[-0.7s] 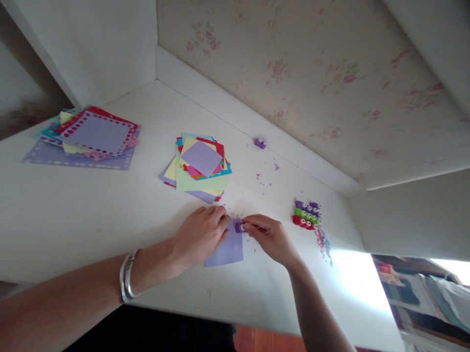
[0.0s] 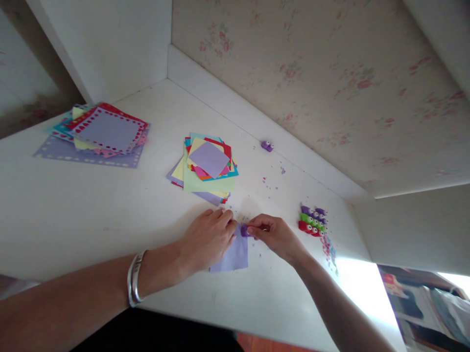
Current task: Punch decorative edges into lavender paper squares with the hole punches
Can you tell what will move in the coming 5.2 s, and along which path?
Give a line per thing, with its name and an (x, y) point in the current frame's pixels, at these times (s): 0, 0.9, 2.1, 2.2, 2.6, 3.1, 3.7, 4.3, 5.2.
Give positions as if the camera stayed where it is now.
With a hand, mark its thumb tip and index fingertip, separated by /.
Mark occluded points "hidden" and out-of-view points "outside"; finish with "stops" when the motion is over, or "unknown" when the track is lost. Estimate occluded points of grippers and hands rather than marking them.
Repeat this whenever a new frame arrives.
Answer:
lavender paper square: (231, 249) (227, 246) (222, 246) (222, 246) (222, 246) (222, 246) (222, 246) (226, 238) (229, 237)
purple hole punch: (245, 231) (261, 235) (317, 208) stops
purple hole punch: (269, 148) (269, 148) (269, 148) (269, 148) (269, 148) (269, 148) (270, 147) (272, 165) (256, 219)
left hand: (235, 234)/(233, 229) (234, 235)/(236, 228) (233, 232)/(238, 228) (233, 232)/(238, 227) (233, 232)/(238, 226) (233, 232)/(238, 227) (228, 230)/(241, 221) (237, 220)/(238, 222) (243, 218)/(241, 220)
right hand: (248, 230)/(248, 232) (272, 233)/(264, 228) (329, 208)/(320, 204) (331, 208)/(322, 203) (333, 212)/(323, 207) (326, 200)/(318, 201) (273, 154)/(272, 142) (276, 167)/(275, 163) (262, 225)/(260, 218)

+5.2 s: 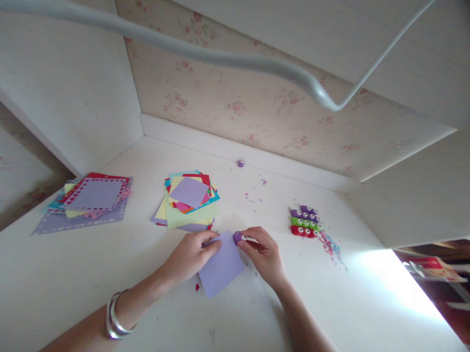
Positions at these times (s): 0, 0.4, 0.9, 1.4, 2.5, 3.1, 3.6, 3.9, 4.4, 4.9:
lavender paper square: (221, 263) (221, 265) (219, 265) (219, 265) (225, 271) (227, 272) (225, 271) (225, 269) (222, 269) (217, 269)
purple hole punch: (239, 238) (236, 237) (235, 239) (233, 243) (221, 249) (219, 250) (225, 250) (226, 251) (244, 246) (295, 208)
left hand: (222, 241)/(225, 242) (222, 242)/(225, 246) (221, 241)/(224, 245) (222, 242)/(225, 241) (226, 271)/(226, 248) (225, 273)/(226, 248) (226, 275)/(227, 251) (225, 275)/(227, 251) (224, 273)/(227, 252) (222, 265)/(227, 249)
right hand: (241, 242)/(239, 236) (239, 244)/(238, 236) (238, 246)/(237, 238) (237, 250)/(234, 243) (233, 248)/(229, 249) (230, 248)/(230, 249) (231, 248)/(234, 253) (230, 249)/(232, 252) (251, 245)/(248, 241) (299, 208)/(296, 206)

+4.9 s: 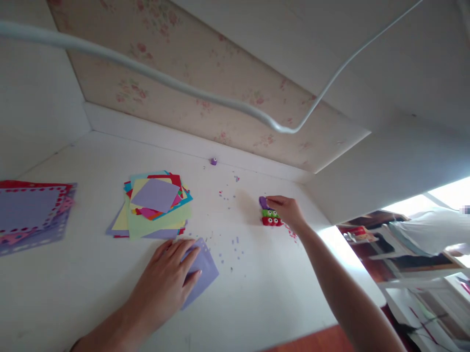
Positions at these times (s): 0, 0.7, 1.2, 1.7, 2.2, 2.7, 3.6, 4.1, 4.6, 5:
lavender paper square: (192, 273) (192, 273) (192, 273) (194, 277) (193, 274) (195, 273) (192, 273) (196, 278) stops
purple hole punch: (214, 161) (214, 161) (214, 163) (215, 203) (214, 238) (209, 243) (205, 251) (204, 256) stops
left hand: (196, 269)/(201, 251) (193, 268)/(200, 249) (182, 277)/(195, 244) (183, 253)/(194, 248) (194, 246)/(196, 244) (193, 247)/(196, 243) (192, 245)/(197, 243) (194, 266)/(195, 245) (197, 277)/(195, 251) (198, 275)/(195, 251)
right hand: (267, 202)/(265, 199) (257, 183)/(251, 182) (216, 165)/(212, 161) (217, 205)/(212, 201) (217, 241)/(215, 232) (213, 247)/(211, 240) (209, 256)/(204, 250) (208, 248)/(205, 251) (203, 253)/(201, 255) (201, 254)/(201, 253)

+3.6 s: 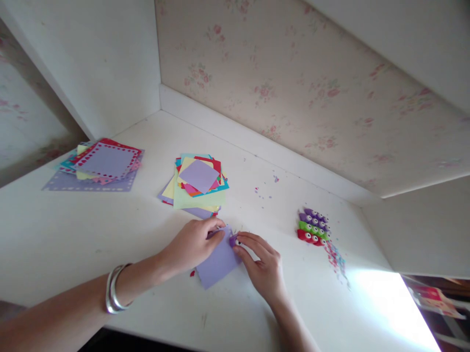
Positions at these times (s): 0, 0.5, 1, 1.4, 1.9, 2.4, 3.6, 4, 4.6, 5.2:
lavender paper square: (217, 257) (221, 263) (222, 267) (223, 267) (222, 268) (222, 266) (218, 256) stops
purple hole punch: (234, 242) (231, 246) (228, 244) (228, 244) (227, 244) (228, 244) (251, 235) (309, 207) stops
left hand: (224, 231)/(228, 231) (223, 252)/(227, 232) (223, 263)/(225, 238) (225, 262)/(225, 238) (225, 262)/(224, 240) (225, 262)/(225, 240) (223, 254)/(230, 234) (224, 251)/(231, 233) (224, 245)/(230, 231) (236, 226)/(237, 229)
right hand: (239, 248)/(235, 240) (239, 240)/(235, 241) (233, 243)/(231, 244) (231, 243)/(230, 242) (230, 242)/(230, 242) (229, 242)/(226, 239) (258, 237)/(250, 233) (316, 209)/(312, 204) (332, 209)/(318, 198) (258, 225)/(250, 223)

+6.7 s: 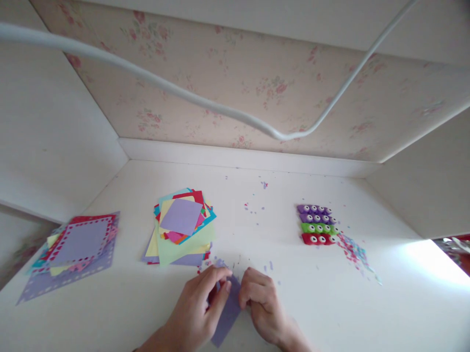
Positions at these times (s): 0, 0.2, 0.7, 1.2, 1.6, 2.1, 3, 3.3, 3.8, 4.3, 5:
purple hole punch: (319, 209) (319, 209) (319, 209) (319, 209) (319, 209) (319, 209) (320, 208) (316, 206) (278, 189) (248, 172) (247, 168)
purple hole punch: (312, 208) (312, 208) (312, 208) (312, 208) (312, 208) (312, 208) (313, 207) (310, 205) (272, 189) (244, 171) (241, 167)
purple hole punch: (303, 208) (303, 208) (303, 208) (303, 208) (303, 208) (303, 208) (307, 207) (304, 205) (267, 189) (239, 171) (235, 167)
bunch of purple and green hole punches: (316, 218) (316, 218) (316, 218) (316, 218) (316, 218) (316, 218) (317, 217) (311, 214) (274, 195) (246, 177) (244, 174)
red hole punch: (309, 239) (309, 239) (309, 239) (309, 239) (309, 239) (309, 239) hidden hidden (278, 222) (253, 210) (253, 210)
red hole punch: (320, 240) (320, 240) (320, 240) (320, 240) (320, 240) (320, 240) (321, 240) (315, 238) (265, 228) stops
red hole punch: (330, 240) (330, 240) (330, 240) (330, 240) (330, 240) (330, 240) hidden hidden (280, 212) (249, 193) (247, 187)
left hand: (227, 287)/(232, 277) (229, 288)/(233, 279) (206, 258)/(211, 259) (210, 257)/(211, 258) (215, 262)/(217, 262) (240, 256)/(245, 254) (306, 206)/(304, 202) (299, 203)/(302, 201) (261, 187)/(265, 186) (239, 168)/(237, 167) (236, 183)/(238, 182)
right hand: (246, 287)/(242, 315) (248, 286)/(243, 314) (255, 273)/(248, 296) (261, 269)/(251, 286) (248, 270)/(241, 263) (347, 230)/(337, 225) (338, 211)/(325, 206) (331, 208)/(318, 204) (289, 187)/(280, 186) (260, 168)/(253, 172) (258, 180)/(255, 179)

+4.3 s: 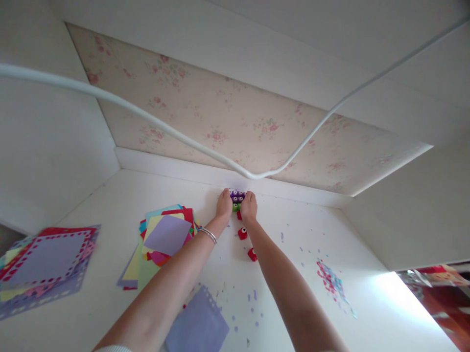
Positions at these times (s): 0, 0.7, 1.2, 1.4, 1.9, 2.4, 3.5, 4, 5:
red hole punch: (242, 234) (242, 234) (242, 234) (242, 232) (239, 210) (239, 210) (239, 211) (237, 218) (239, 210)
red hole punch: (253, 254) (253, 254) (253, 254) (253, 254) (253, 254) (257, 240) (244, 213) stops
red hole punch: (239, 215) (238, 210) (235, 210) stops
left hand: (232, 190)/(230, 188) (228, 205)/(230, 204) (237, 214)/(236, 209) (236, 213)/(238, 209) (233, 213)/(232, 206) (233, 213)/(231, 207) (225, 210)/(234, 205) (225, 209)/(233, 204) (231, 212)/(235, 204)
right hand: (251, 192)/(244, 194) (249, 204)/(246, 202) (246, 220)/(241, 217) (246, 233)/(240, 231) (243, 209)/(242, 205) (255, 244)/(250, 237) (239, 217)/(239, 209) (242, 220)/(237, 214) (243, 213)/(245, 204)

